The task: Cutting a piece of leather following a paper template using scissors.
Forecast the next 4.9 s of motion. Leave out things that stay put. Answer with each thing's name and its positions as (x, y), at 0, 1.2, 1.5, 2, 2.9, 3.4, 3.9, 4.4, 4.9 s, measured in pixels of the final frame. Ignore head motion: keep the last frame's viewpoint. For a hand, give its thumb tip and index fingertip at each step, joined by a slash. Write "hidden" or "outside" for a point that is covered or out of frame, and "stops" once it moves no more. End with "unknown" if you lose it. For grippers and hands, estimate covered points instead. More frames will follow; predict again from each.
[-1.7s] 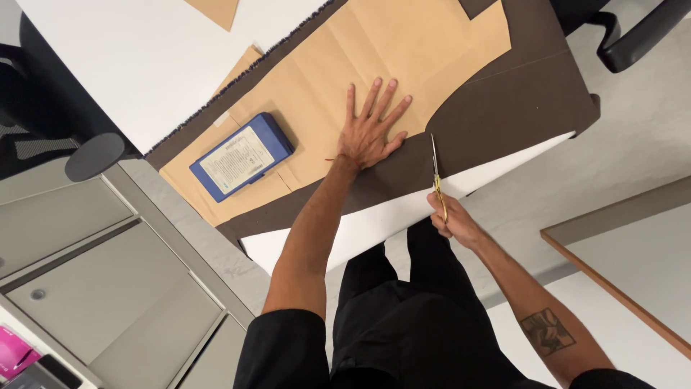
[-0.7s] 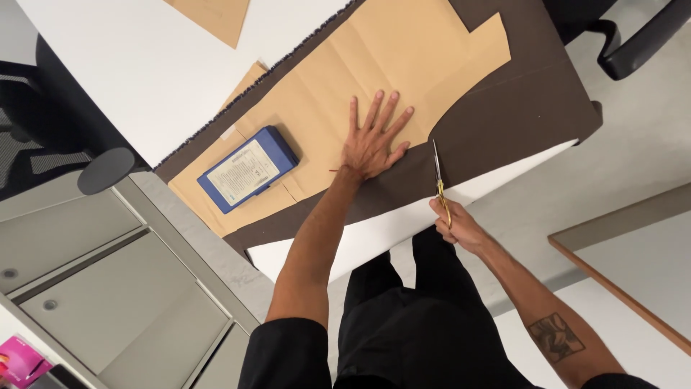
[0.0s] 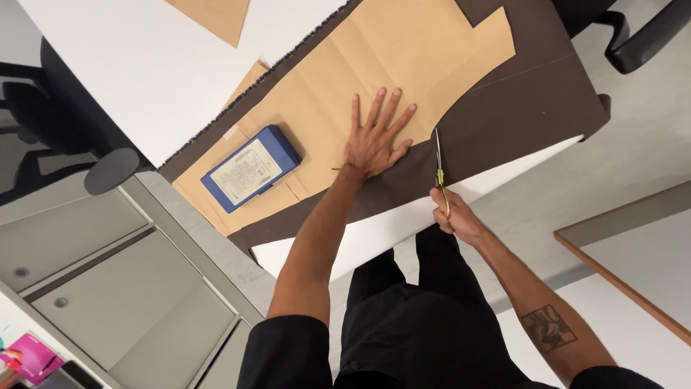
gold-handled scissors: (441, 176) (439, 176) (438, 178) (436, 175) (432, 167) (432, 164) (434, 160) (435, 154) (436, 146)
left hand: (411, 142)/(414, 106) (406, 136)/(420, 95) (406, 134)/(420, 94) stops
right hand: (435, 189)/(441, 206) (431, 188)/(436, 206) (427, 191)/(429, 206) (427, 187)/(424, 202) (420, 177)/(419, 196) (421, 174)/(420, 194) (422, 167)/(417, 187) (423, 160)/(419, 181) (424, 152)/(417, 172)

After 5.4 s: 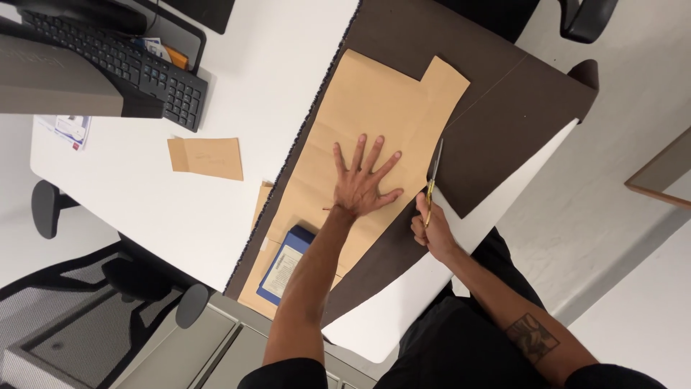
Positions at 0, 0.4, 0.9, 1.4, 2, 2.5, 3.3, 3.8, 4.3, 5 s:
gold-handled scissors: (431, 186) (432, 185) (435, 178) (437, 172) (439, 164) (442, 158) (444, 154) (447, 145) (450, 141) (454, 138)
right hand: (422, 195)/(420, 213) (424, 193)/(421, 212) (426, 186)/(422, 205) (427, 180)/(423, 200) (426, 172)/(421, 190) (430, 167)/(418, 182) (430, 160)/(429, 181) (435, 151)/(431, 174) (442, 149)/(433, 172) (441, 143)/(437, 167)

